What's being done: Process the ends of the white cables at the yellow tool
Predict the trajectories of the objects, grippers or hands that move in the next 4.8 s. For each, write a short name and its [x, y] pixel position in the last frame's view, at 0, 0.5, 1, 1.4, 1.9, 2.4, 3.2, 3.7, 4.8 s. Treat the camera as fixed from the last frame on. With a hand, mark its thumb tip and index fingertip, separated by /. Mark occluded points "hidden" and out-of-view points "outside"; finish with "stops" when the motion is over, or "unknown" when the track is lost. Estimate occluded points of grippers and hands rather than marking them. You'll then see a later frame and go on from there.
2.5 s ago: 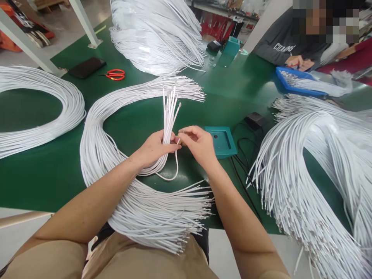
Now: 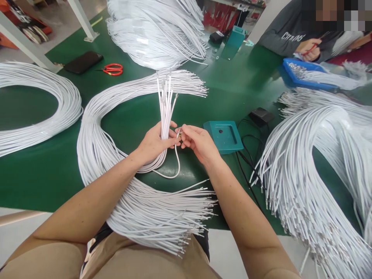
single white cable: [178, 163] [178, 163] [179, 160] [180, 161] [178, 162] [176, 152] hidden hidden hidden
single white cable: hidden hidden hidden hidden hidden [156, 172] [172, 162] [175, 165] [175, 165]
left hand: [181, 140]/[176, 128] [178, 140]/[182, 129] [177, 139]/[176, 128] [177, 141]/[176, 132] [175, 140]/[174, 130] [176, 135]/[173, 125] [176, 134]/[166, 130] [180, 142]/[173, 136] [181, 142]/[178, 129]
right hand: [181, 126]/[178, 133] [180, 134]/[178, 137] [191, 135]/[187, 134] [192, 133]/[188, 135] [202, 126]/[203, 117] [163, 181]/[167, 182] [171, 141]/[174, 148] [178, 132]/[180, 137] [183, 131]/[180, 134]

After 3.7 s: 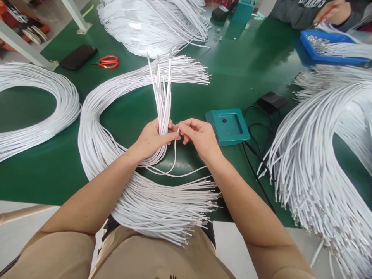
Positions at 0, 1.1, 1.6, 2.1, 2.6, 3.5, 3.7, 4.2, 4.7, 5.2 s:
single white cable: [175, 159] [175, 159] [175, 160] [174, 161] [175, 158] [173, 157] [172, 128] hidden hidden hidden
left hand: [180, 135]/[172, 129] [180, 134]/[177, 121] [179, 136]/[181, 118] [178, 134]/[178, 123] [176, 133]/[175, 121] [175, 131]/[173, 121] [176, 131]/[173, 119] [178, 135]/[177, 127] [176, 127]/[172, 124] [181, 135]/[172, 127]
right hand: [176, 124]/[179, 129] [182, 122]/[180, 126] [184, 126]/[182, 130] [183, 127]/[181, 129] [195, 127]/[189, 128] [196, 120]/[195, 112] [165, 154]/[166, 157] [179, 128]/[180, 135] [176, 127]/[181, 132] [173, 128]/[179, 129]

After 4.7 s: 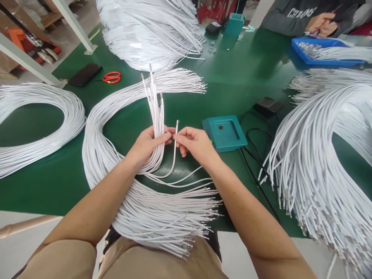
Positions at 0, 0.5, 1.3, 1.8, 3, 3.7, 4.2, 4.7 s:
left hand: [172, 135]/[169, 132] [178, 143]/[169, 135] [178, 143]/[171, 138] [176, 139]/[168, 134] stops
right hand: [173, 136]/[177, 141] [169, 136]/[176, 137] [174, 127]/[179, 140] [177, 130]/[173, 133] [181, 133]/[177, 135] [190, 134]/[186, 133] [191, 133]/[186, 135] [200, 126]/[202, 113]

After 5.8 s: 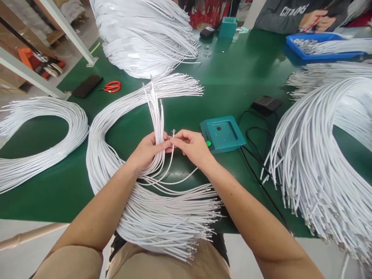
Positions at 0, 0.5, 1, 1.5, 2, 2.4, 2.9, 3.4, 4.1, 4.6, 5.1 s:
left hand: [172, 144]/[169, 140] [175, 149]/[167, 142] [174, 145]/[166, 140] [177, 147]/[169, 144] [173, 144]/[167, 139] [174, 145]/[168, 140] [173, 145]/[172, 130] [174, 144]/[173, 133] [176, 144]/[174, 135] [171, 142]/[168, 131] [169, 141]/[170, 133]
right hand: [170, 138]/[174, 143] [176, 127]/[174, 129] [173, 134]/[175, 138] [173, 131]/[175, 142] [173, 133]/[171, 135] [177, 140]/[178, 143] [176, 137]/[175, 144] [190, 136]/[187, 137] [191, 133]/[189, 132] [180, 139]/[179, 136] [167, 159]/[172, 167]

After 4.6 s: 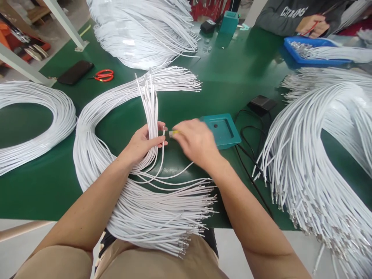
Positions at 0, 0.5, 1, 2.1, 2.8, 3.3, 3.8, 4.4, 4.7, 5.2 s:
left hand: [167, 137]/[164, 126] [165, 136]/[166, 128] [166, 135]/[162, 130] [174, 143]/[165, 137] [171, 141]/[164, 134] [171, 142]/[164, 135] [172, 142]/[164, 136] [172, 142]/[164, 135] [172, 144]/[164, 136] [171, 141]/[166, 132]
right hand: [177, 135]/[176, 132] [163, 155]/[167, 162] [168, 136]/[171, 140] [169, 125]/[172, 137] [170, 131]/[167, 134] [175, 127]/[170, 132] [168, 136]/[168, 137] [174, 132]/[172, 136] [169, 130]/[176, 141] [171, 133]/[169, 135]

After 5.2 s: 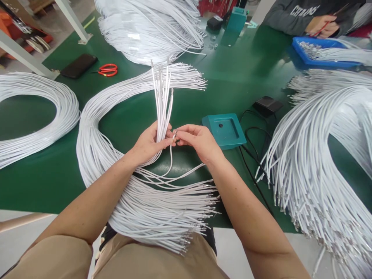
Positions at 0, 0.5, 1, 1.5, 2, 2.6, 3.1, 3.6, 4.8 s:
single white cable: [171, 161] [171, 161] [172, 162] [172, 160] [172, 160] [168, 133] hidden hidden hidden
single white cable: hidden hidden hidden hidden hidden hidden [174, 136] [171, 158] [171, 164]
right hand: [176, 132]/[174, 133] [177, 132]/[171, 129] [178, 133]/[176, 134] [190, 132]/[187, 131] [190, 129]/[188, 127] [163, 155]/[165, 155] [176, 129]/[177, 136] [173, 131]/[174, 136] [176, 126]/[180, 139]

